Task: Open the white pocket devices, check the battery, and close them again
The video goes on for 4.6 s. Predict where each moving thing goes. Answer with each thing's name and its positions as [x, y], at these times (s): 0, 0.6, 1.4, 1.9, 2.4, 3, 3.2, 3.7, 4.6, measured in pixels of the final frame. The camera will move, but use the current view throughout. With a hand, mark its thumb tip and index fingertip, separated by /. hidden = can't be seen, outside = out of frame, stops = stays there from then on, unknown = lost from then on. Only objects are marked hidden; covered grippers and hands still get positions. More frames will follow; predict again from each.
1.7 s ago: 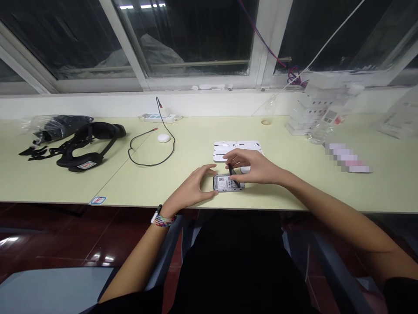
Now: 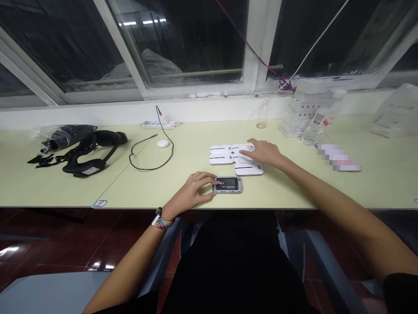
white pocket device body: [228, 185] [229, 184] [228, 187] [228, 188] [228, 189] [226, 190] [228, 188] [225, 166] [221, 144]
white device back cover: [245, 158] [245, 158] [227, 184] [228, 185] [228, 186] [226, 188] [228, 187] [225, 164] [222, 142]
left hand: [215, 193]/[220, 186] [218, 197]/[219, 167] [223, 196]/[221, 168] [222, 192]/[225, 181] [221, 195]/[225, 183] [214, 190]/[227, 183] [217, 190]/[227, 179] [223, 172]/[228, 158] [223, 142]/[226, 137]
right hand: [241, 150]/[248, 142] [241, 154]/[248, 149] [244, 190]/[225, 187] [238, 191]/[226, 183] [239, 194]/[230, 180] [242, 193]/[227, 186] [241, 193]/[229, 185] [243, 169]/[239, 160] [246, 160]/[245, 152]

